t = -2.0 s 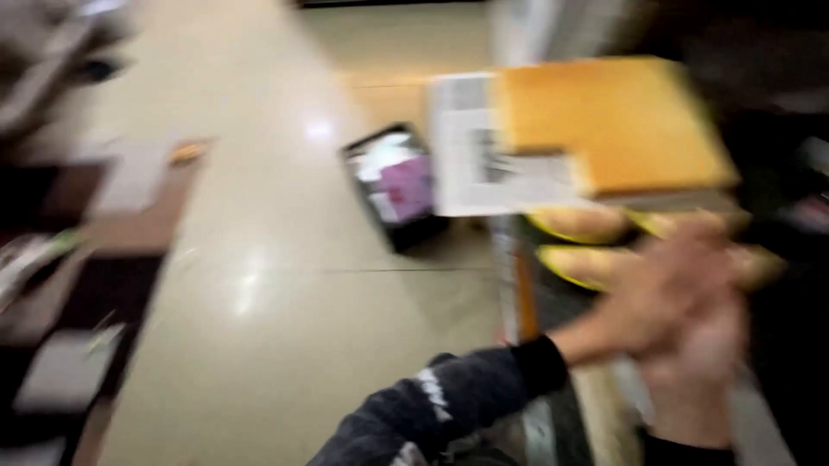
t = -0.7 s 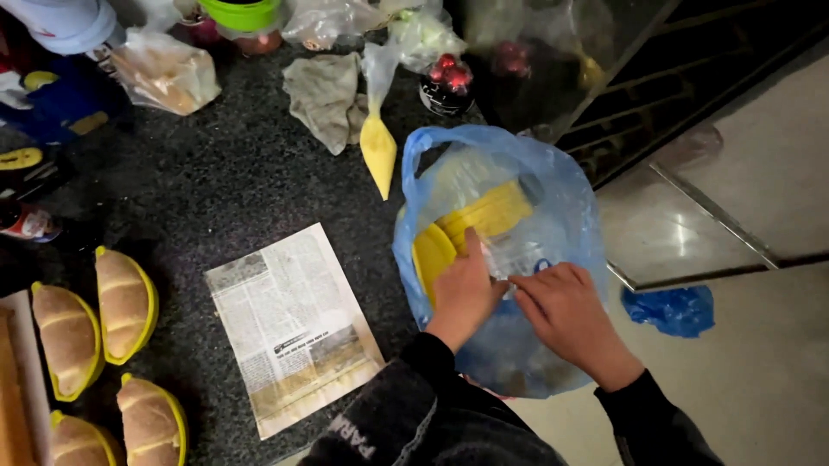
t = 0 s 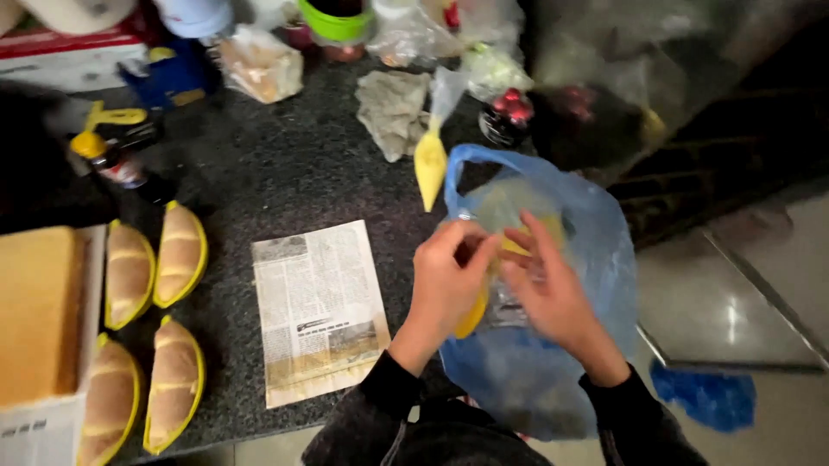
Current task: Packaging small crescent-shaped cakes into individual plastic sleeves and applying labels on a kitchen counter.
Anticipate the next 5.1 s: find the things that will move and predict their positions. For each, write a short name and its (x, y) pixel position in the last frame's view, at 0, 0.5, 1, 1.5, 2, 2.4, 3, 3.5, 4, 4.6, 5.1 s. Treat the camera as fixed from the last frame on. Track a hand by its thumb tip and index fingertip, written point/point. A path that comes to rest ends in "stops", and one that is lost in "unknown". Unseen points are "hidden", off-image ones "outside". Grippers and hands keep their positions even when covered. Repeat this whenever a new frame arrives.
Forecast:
crescent cake in yellow tray: (174, 384) (174, 384) (174, 384) (174, 384) (174, 384) (174, 384) (174, 384) (174, 384) (178, 366) (193, 358) (223, 293)
clear crescent plastic lid: (496, 265) (325, 282) (234, 294) (218, 311) (238, 302) (247, 281) (151, 293) (130, 384) (160, 370) (178, 360) (203, 296)
clear crescent plastic lid: hidden (326, 279) (232, 291) (215, 308) (239, 293) (249, 276) (360, 237) (397, 231) stops
left hand: (493, 241)/(486, 248) (352, 288)/(343, 262) (249, 283)/(249, 266) (225, 271)/(221, 256) (233, 266)/(233, 256) (251, 275)/(256, 272) (154, 297)/(158, 272) (179, 396)/(114, 374) (201, 364)/(149, 342) (210, 375)/(156, 335) (254, 356)/(165, 292)
right hand: (510, 266)/(523, 220) (345, 265)/(328, 217) (256, 278)/(229, 238) (229, 290)/(211, 245) (255, 277)/(237, 248) (251, 269)/(242, 241) (359, 200)/(352, 193) (390, 196)/(399, 189) (297, 226)/(288, 202) (216, 330)/(218, 304) (194, 320)/(205, 278)

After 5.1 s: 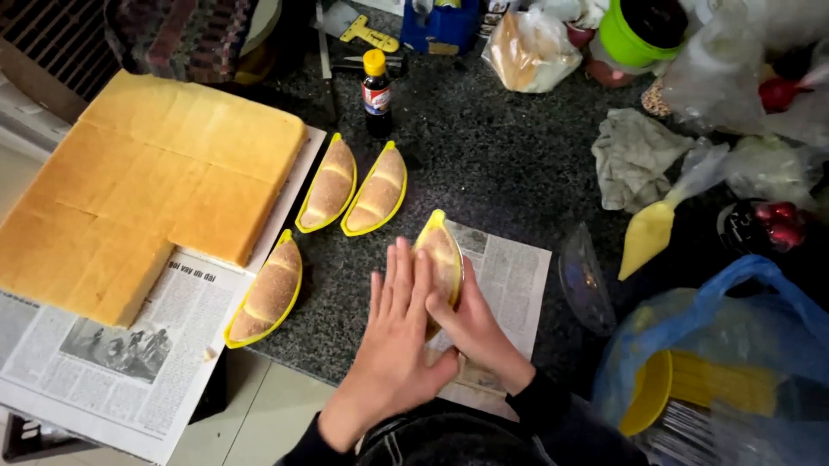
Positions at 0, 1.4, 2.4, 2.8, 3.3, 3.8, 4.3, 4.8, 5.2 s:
crescent cake in yellow tray: (438, 268) (512, 259) (490, 279) (492, 302) (543, 194) (560, 148) (554, 160) stops
crescent cake in yellow tray: (267, 293) (267, 293) (267, 293) (267, 293) (267, 293) (267, 293) (277, 269) (272, 280) (310, 288)
clear crescent plastic lid: (438, 268) (512, 260) (490, 279) (492, 302) (544, 193) (561, 147) (554, 160) stops
clear crescent plastic lid: (586, 280) (586, 280) (586, 280) (586, 280) (586, 280) (586, 280) (586, 280) (580, 250) (469, 271)
left hand: (450, 351)/(421, 251) (430, 277)/(438, 283) (457, 266)/(448, 234) (443, 234)/(447, 250) (423, 204)/(439, 214) (386, 226)/(383, 220) (298, 263)/(278, 241) (296, 309)/(234, 262) (322, 319)/(284, 259)
right hand: (428, 291)/(433, 246) (509, 255)/(505, 232) (482, 291)/(487, 241) (469, 315)/(469, 249) (521, 217)/(518, 194) (550, 147)/(560, 163) (609, 206)/(622, 203) (581, 248)/(584, 242) (467, 263)/(468, 257)

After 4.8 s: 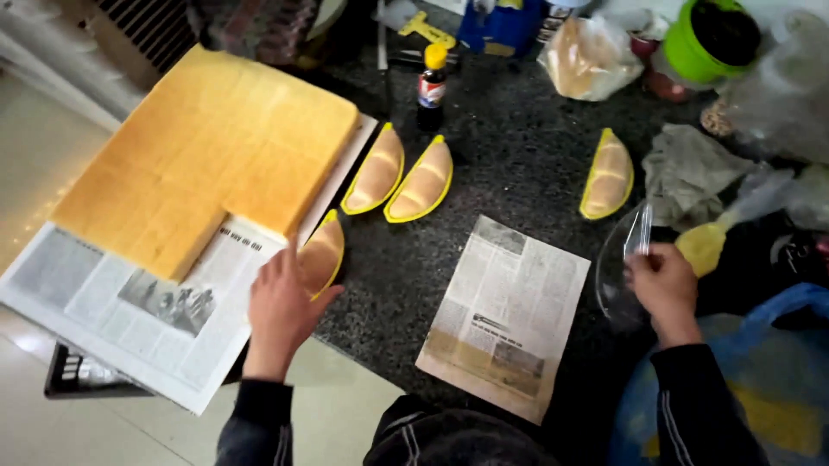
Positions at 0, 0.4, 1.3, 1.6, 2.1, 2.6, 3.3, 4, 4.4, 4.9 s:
crescent cake in yellow tray: (317, 259) (353, 271) (372, 293) (380, 286) (381, 285) (456, 258) (486, 308) (576, 244) (584, 248) (539, 270)
clear crescent plastic lid: (624, 265) (514, 271) (418, 310) (380, 286) (381, 285) (456, 258) (487, 308) (575, 247) (583, 251) (539, 270)
left hand: (339, 288)/(288, 237) (362, 302)/(334, 239) (440, 363)/(398, 294) (405, 330)/(374, 272) (396, 315)/(378, 265) (454, 339)/(438, 253) (480, 230)/(477, 236) (505, 292)/(498, 301) (507, 290)/(503, 299) (501, 261)/(499, 251)
right hand: (626, 264)/(628, 258) (513, 264)/(514, 257) (410, 301)/(400, 292) (443, 280)/(429, 272) (438, 279)/(429, 274) (437, 268)/(452, 242) (471, 321)/(480, 264) (599, 235)/(578, 212) (603, 239)/(577, 220) (540, 269)/(535, 240)

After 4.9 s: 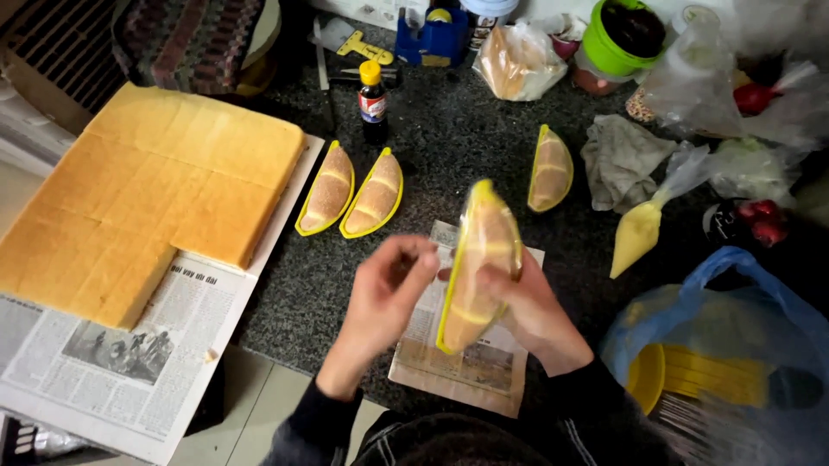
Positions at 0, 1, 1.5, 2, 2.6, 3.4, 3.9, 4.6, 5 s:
crescent cake in yellow tray: (481, 267) (463, 292) (503, 242) (506, 158) stops
clear crescent plastic lid: (481, 267) (463, 292) (503, 243) (506, 158) stops
blue plastic bag: (719, 369) (719, 369) (719, 369) (719, 369) (719, 369) (711, 449) (695, 437) (712, 448) (712, 446)
left hand: (441, 263)/(440, 254) (427, 231)/(429, 247) (506, 250)/(480, 214) (514, 157)/(488, 149) (506, 165)/(478, 156) outside (665, 423)/(677, 411) (682, 419)/(695, 407) (651, 408)/(668, 397)
right hand: (479, 266)/(475, 238) (447, 307)/(456, 243) (517, 217)/(513, 214) (639, 248)/(630, 232) outside outside (720, 450)/(750, 434) (804, 453)/(802, 438) (801, 443)/(792, 427)

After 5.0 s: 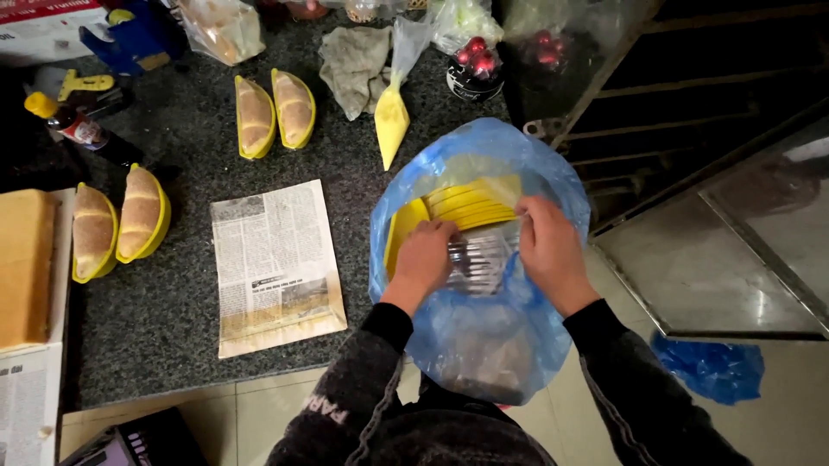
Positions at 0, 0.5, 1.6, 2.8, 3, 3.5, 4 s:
blue plastic bag: (481, 259) (480, 260) (465, 282) stops
left hand: (447, 256)/(455, 241) (462, 259)/(472, 239) (426, 283)/(430, 288) (447, 271)/(453, 277) (452, 265)/(458, 275) (437, 246)/(441, 236) (410, 231)/(404, 213)
right hand: (523, 218)/(515, 211) (521, 225)/(508, 220) (465, 271)/(468, 272) (476, 297)/(474, 284) (481, 295)/(480, 282) (479, 277)/(500, 258) (494, 217)/(487, 213)

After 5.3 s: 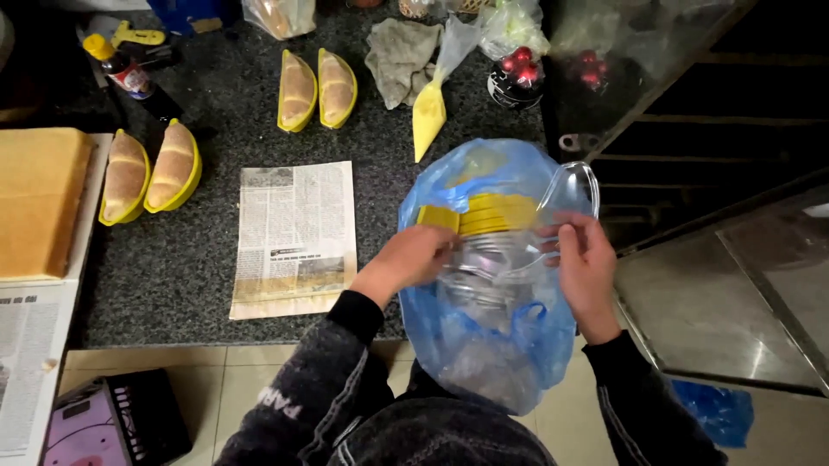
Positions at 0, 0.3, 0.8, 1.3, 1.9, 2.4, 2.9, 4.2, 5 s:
crescent cake in yellow tray: (174, 167) (174, 167) (174, 167) (174, 167) (174, 167) (174, 167) (178, 154) (227, 192) (204, 208)
clear crescent plastic lid: (557, 217) (561, 216) (506, 275) (456, 234) (190, 213) (175, 184) (159, 146) (200, 182) (168, 196)
clear crescent plastic lid: (477, 255) (486, 253) (411, 240) hidden hidden hidden hidden hidden hidden
left hand: (459, 266)/(460, 241) (441, 257)/(445, 243) (379, 250)/(380, 229) (404, 267)/(397, 243) (187, 246)/(180, 217) (207, 225)/(156, 171) (192, 173)/(144, 127) (132, 158)/(123, 128) (112, 118)/(114, 146)
right hand: (565, 226)/(556, 220) (563, 225)/(555, 219) (523, 238)/(509, 244) (471, 218)/(453, 209) (232, 197)/(214, 226) (171, 173)/(169, 180) (194, 156)/(192, 165) (184, 174)/(211, 151) (164, 210)/(192, 165)

